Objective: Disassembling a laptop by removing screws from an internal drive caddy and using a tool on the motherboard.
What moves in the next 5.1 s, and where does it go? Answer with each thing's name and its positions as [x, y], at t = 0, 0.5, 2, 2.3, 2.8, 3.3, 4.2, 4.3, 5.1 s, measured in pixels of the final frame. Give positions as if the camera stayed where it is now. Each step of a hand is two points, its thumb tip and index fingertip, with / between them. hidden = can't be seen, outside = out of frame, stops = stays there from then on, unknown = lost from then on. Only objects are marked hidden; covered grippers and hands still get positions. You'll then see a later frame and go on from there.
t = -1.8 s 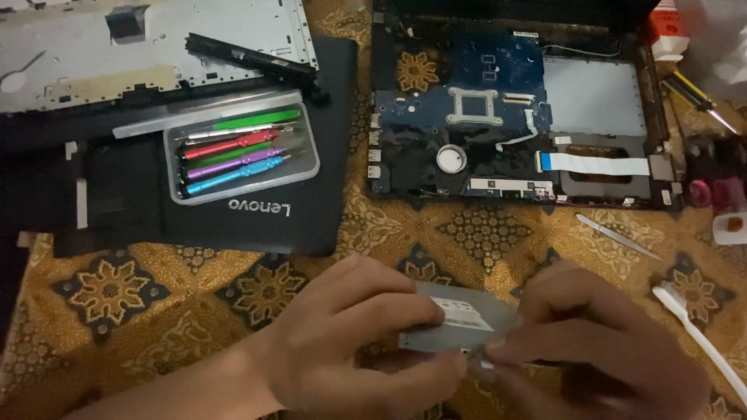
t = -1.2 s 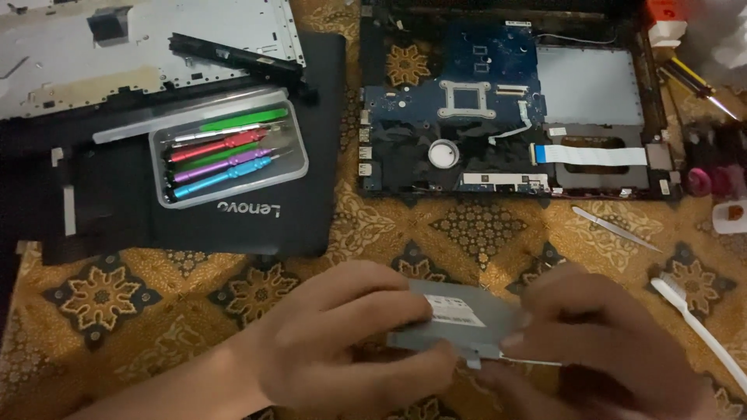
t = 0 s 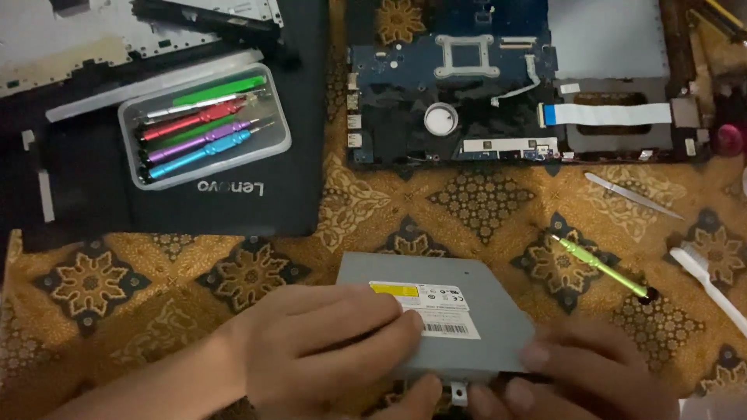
silver laptop optical drive: [430, 317] [428, 318] [430, 309] [432, 303] [461, 327] [501, 372] [607, 367] [600, 362] [595, 352]
left hand: [424, 387]/[434, 387] [421, 392]/[421, 357] [427, 332]/[431, 348] [414, 327]/[451, 320] [446, 391]/[449, 353] outside/[514, 414] [599, 371]/[663, 370] [604, 366]/[666, 365] [623, 368]/[687, 362]
right hand: [483, 401]/[506, 374] [519, 410]/[520, 368] [465, 396]/[461, 335] [465, 340]/[473, 332] [460, 326]/[478, 314] [477, 393]/[494, 328] outside/[612, 348] outside/[600, 347] outside/[610, 353]

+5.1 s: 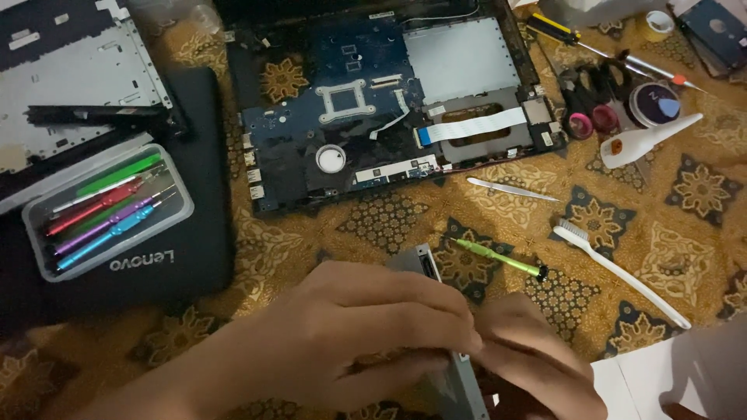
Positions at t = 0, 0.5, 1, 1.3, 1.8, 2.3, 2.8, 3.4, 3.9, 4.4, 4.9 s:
silver laptop optical drive: [446, 343] [444, 345] [445, 353] [444, 360] [432, 371] [431, 376] [423, 377] [418, 379] stops
lime green precision screwdriver: [500, 258] [499, 256] [557, 255] [634, 309] [628, 335] [617, 343] [613, 340] [606, 354] [606, 347] [609, 363] [611, 350]
left hand: [440, 354]/[474, 338] [438, 361]/[466, 343] [437, 365]/[463, 347] [435, 367]/[463, 349] [432, 369]/[461, 351] [427, 374]/[457, 357] [424, 376]/[450, 363] [421, 376]/[450, 360] stops
right hand: [503, 408]/[482, 338] [506, 276]/[508, 242] [566, 271]/[563, 251] [645, 303]/[636, 293] [650, 319]/[661, 321] [632, 330]/[657, 328] [635, 332]/[663, 327] [637, 349]/[664, 340] [636, 338]/[653, 334] [647, 360]/[670, 351] [643, 341]/[670, 339]

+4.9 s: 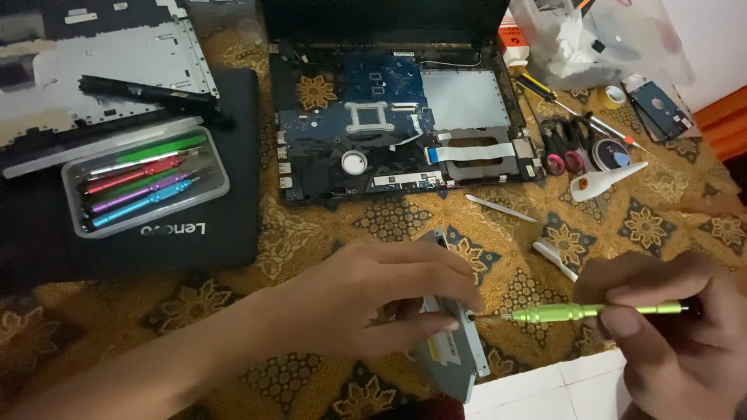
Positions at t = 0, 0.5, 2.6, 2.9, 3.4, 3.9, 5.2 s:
lime green precision screwdriver: [589, 312] [588, 309] [570, 300] [572, 298] [571, 306] [569, 302] hidden
right hand: [611, 308]/[629, 307] [613, 306]/[625, 306] [540, 332]/[535, 281] [544, 337]/[538, 278] [531, 323]/[525, 290] [532, 331]/[519, 287] unknown

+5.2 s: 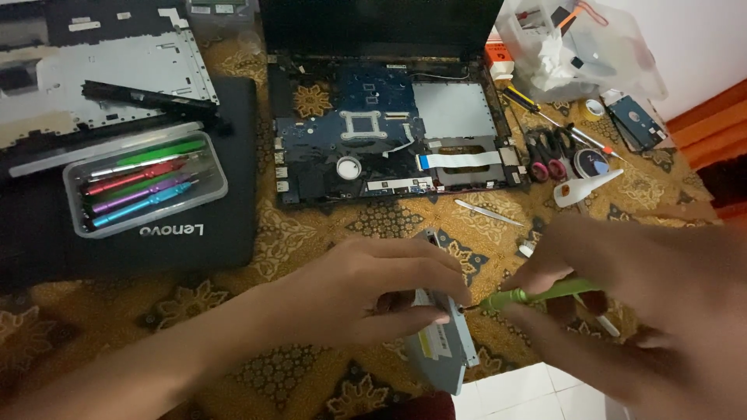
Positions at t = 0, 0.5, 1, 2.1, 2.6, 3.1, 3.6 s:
lime green precision screwdriver: hidden hidden [549, 296] [549, 273] [548, 288] [546, 283] [550, 290]

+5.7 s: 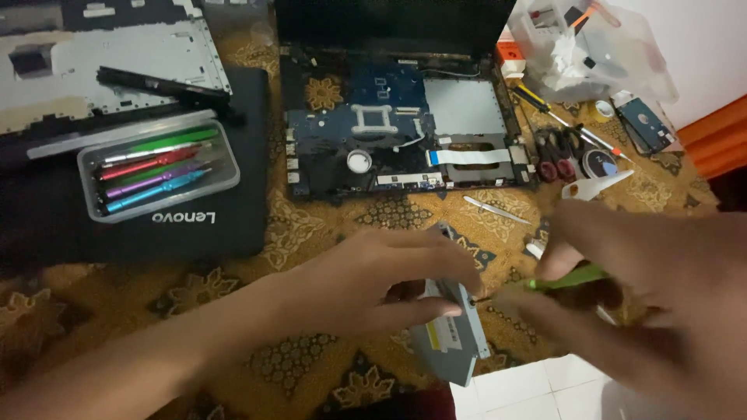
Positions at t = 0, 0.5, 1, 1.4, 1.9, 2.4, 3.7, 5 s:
silver laptop optical drive: [448, 308] [458, 309] [461, 309] [461, 310] [458, 311] [456, 309] [457, 313] [457, 323]
lime green precision screwdriver: hidden [566, 278] [529, 295] [527, 294] hidden hidden hidden [591, 283]

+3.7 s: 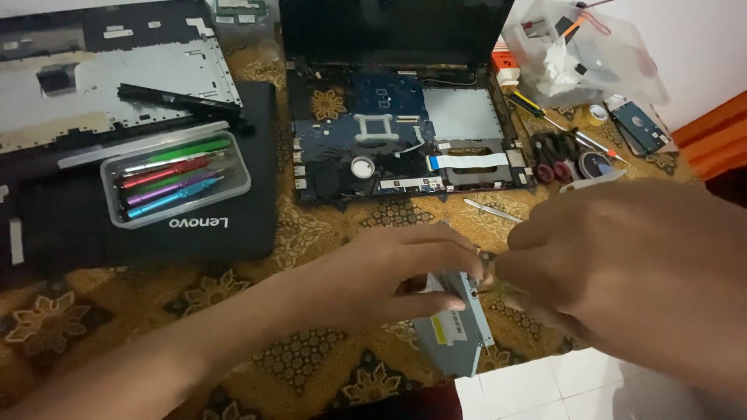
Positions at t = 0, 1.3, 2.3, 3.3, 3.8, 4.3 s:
silver laptop optical drive: [453, 303] [453, 312] [445, 380] outside outside outside
lime green precision screwdriver: hidden [580, 274] [575, 346] stops
left hand: [457, 297]/[480, 278] [457, 305]/[478, 285] outside/[422, 400] outside outside outside
right hand: [549, 283]/[571, 313] [575, 267]/[572, 248] [466, 411]/[457, 362] outside/[485, 403] outside outside

